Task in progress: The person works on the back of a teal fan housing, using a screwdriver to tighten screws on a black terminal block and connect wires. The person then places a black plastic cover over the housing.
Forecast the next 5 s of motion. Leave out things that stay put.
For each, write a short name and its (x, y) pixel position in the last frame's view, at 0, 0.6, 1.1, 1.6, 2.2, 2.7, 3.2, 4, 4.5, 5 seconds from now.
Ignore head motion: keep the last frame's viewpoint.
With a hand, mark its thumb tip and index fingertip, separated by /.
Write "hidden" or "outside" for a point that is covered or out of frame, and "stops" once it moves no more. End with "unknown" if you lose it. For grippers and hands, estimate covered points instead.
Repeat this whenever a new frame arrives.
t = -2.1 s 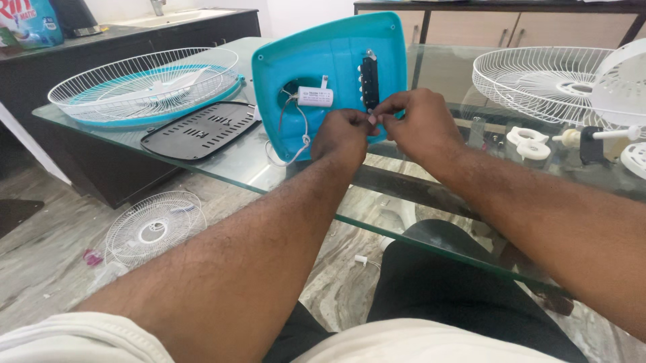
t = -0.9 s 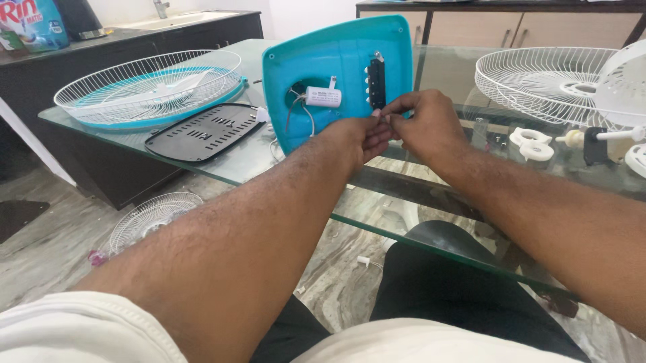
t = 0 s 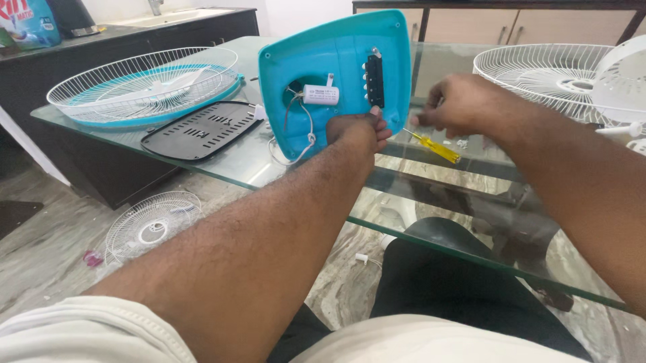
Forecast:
yellow screwdriver: (433, 146) (443, 96) (412, 118) (411, 119) (412, 117) (413, 115) (411, 116) (409, 117) (406, 116) (410, 113)
left hand: (378, 109)/(381, 117) (375, 111)/(375, 119) (374, 109)/(375, 117) (376, 109)/(376, 117) (375, 110)/(375, 117) (375, 108)/(376, 118) (375, 109)/(377, 117) (375, 112)/(377, 118) (369, 123)/(370, 116) (378, 125)/(365, 90)
right hand: (414, 123)/(435, 117) (447, 115)/(456, 117) (419, 127)/(430, 124) (418, 126)/(428, 125) (420, 122)/(428, 119) (413, 125)/(424, 113) (409, 122)/(422, 113) (406, 125)/(416, 115) (404, 123)/(419, 108) (408, 119)/(417, 115)

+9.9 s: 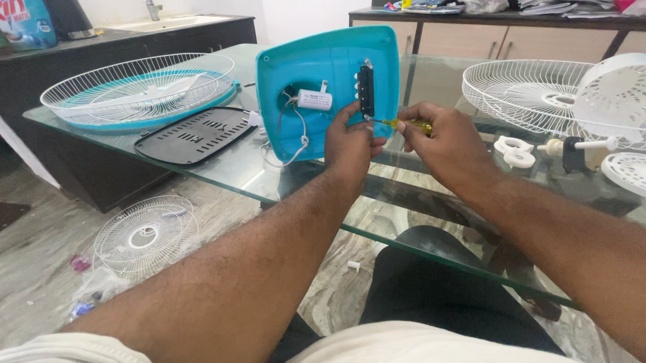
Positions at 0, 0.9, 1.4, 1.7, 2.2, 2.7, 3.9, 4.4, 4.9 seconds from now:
left hand: (368, 132)/(361, 103) (370, 127)/(346, 104) unknown
right hand: (401, 128)/(400, 123) (399, 131)/(398, 124) (399, 131)/(397, 122) (398, 133)/(402, 122) (409, 130)/(413, 121) (407, 131)/(419, 119) (410, 127)/(410, 123) (405, 124)/(412, 138) (406, 132)/(409, 124)

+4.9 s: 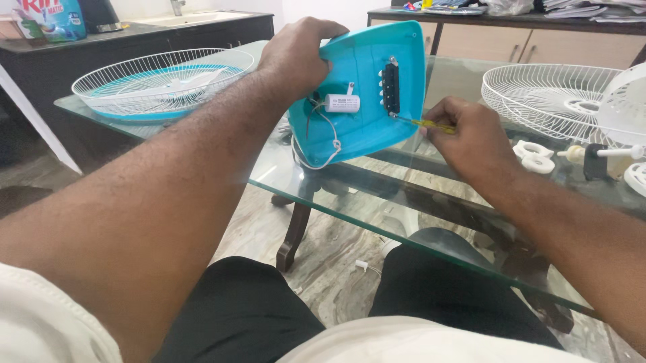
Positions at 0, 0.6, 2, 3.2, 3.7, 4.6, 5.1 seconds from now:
right hand: (423, 130)/(426, 122) (424, 131)/(432, 120) (423, 123)/(425, 135) (421, 131)/(423, 135) (426, 135)/(429, 128) (423, 131)/(424, 133) (422, 132)/(424, 133)

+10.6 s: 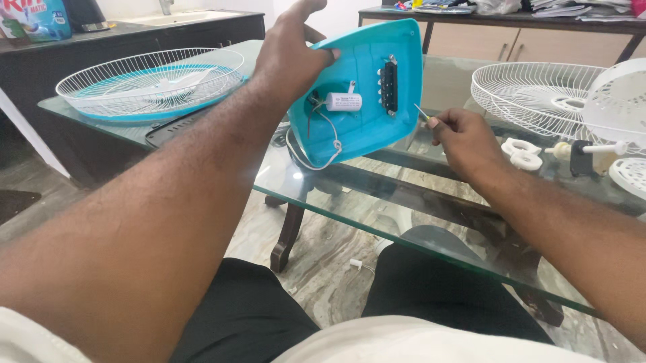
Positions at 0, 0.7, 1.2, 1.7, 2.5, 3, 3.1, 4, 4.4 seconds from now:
yellow screwdriver: (431, 120) (436, 129) (426, 145) (412, 147) (412, 147) (412, 147) (412, 147) hidden hidden
white power cord: (337, 145) (337, 145) (337, 145) (337, 145) (333, 144) (334, 144) (333, 144) (361, 143) (336, 142)
left hand: (332, 56)/(320, 3) (314, 102)/(291, 101) (327, 130)/(309, 123) (325, 127)/(304, 120) (327, 171)/(297, 140) (327, 172)/(303, 173) (329, 174)/(306, 175) (347, 171)/(345, 163) (320, 168)/(302, 167)
right hand: (430, 121)/(431, 129) (445, 138)/(436, 122) (428, 150)/(427, 127) (415, 142)/(411, 120) (410, 145)/(404, 130) (397, 163)/(389, 147) (396, 163)/(388, 148) (387, 163)/(376, 150) (383, 169)/(373, 156)

